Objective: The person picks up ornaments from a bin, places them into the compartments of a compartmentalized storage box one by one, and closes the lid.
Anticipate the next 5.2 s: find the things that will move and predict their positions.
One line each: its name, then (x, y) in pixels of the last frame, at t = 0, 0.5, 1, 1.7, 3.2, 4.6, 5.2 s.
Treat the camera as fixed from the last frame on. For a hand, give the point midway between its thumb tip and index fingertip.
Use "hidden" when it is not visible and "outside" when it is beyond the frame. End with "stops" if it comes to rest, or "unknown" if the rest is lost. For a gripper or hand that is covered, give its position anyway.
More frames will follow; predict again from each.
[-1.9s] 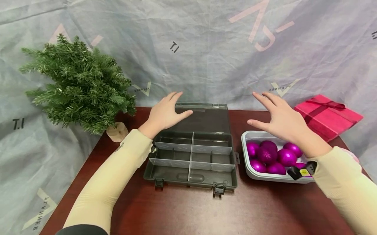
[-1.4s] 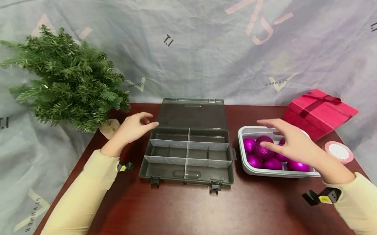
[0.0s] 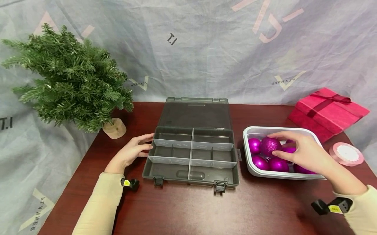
glittery magenta ball ornament: (270, 146) (246, 128) (205, 119) (179, 127) (183, 136) stops
right hand: (272, 146) (248, 127) (205, 118) (179, 126) (184, 131) (256, 138) (253, 144)

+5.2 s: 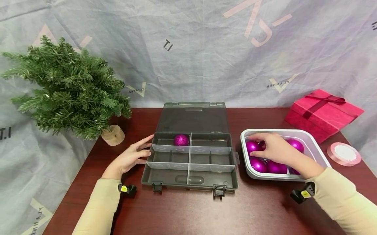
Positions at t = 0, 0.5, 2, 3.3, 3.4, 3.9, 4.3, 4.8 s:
smooth magenta ball ornament: (253, 148) (254, 148) (218, 129) (203, 141) stops
right hand: (251, 147) (252, 146) (220, 130) (204, 143) (204, 142) (213, 126) (246, 139) (258, 158)

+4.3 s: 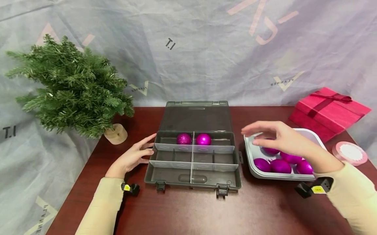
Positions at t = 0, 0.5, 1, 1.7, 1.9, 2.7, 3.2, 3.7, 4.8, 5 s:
smooth magenta ball ornament: (262, 165) (262, 165) (262, 165) (263, 157) (263, 155) (224, 145) (184, 148) (168, 149) (161, 155) (161, 154)
right hand: (250, 138) (262, 157) (261, 164) (263, 157) (263, 155) (224, 144) (184, 148) (166, 149) (165, 153) (168, 150)

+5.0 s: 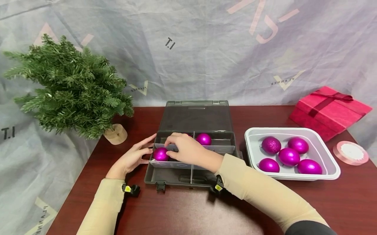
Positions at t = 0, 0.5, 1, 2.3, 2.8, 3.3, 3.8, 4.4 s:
glittery magenta ball ornament: (271, 146) (271, 146) hidden (270, 146) (269, 139) (243, 135) (204, 144) (185, 150)
right hand: (168, 151) (187, 151) (242, 136) (271, 145) (273, 138) (246, 134) (206, 143) (186, 150)

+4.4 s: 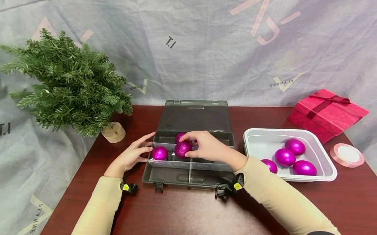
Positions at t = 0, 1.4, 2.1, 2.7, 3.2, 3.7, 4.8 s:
smooth magenta ball ornament: (267, 166) (267, 166) (267, 166) (267, 166) (268, 166) (268, 157) (216, 150)
right hand: (185, 149) (191, 149) (250, 147) (261, 162) (266, 166) (267, 158) (219, 150)

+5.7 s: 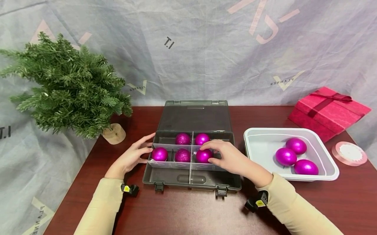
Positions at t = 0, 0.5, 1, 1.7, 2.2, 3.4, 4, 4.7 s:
smooth magenta ball ornament: (286, 157) (286, 157) (286, 157) (286, 157) (286, 157) (268, 144) (235, 148) (225, 155)
right hand: (206, 155) (207, 155) (228, 143) (286, 142) (286, 154) (272, 145) (238, 147) (226, 155)

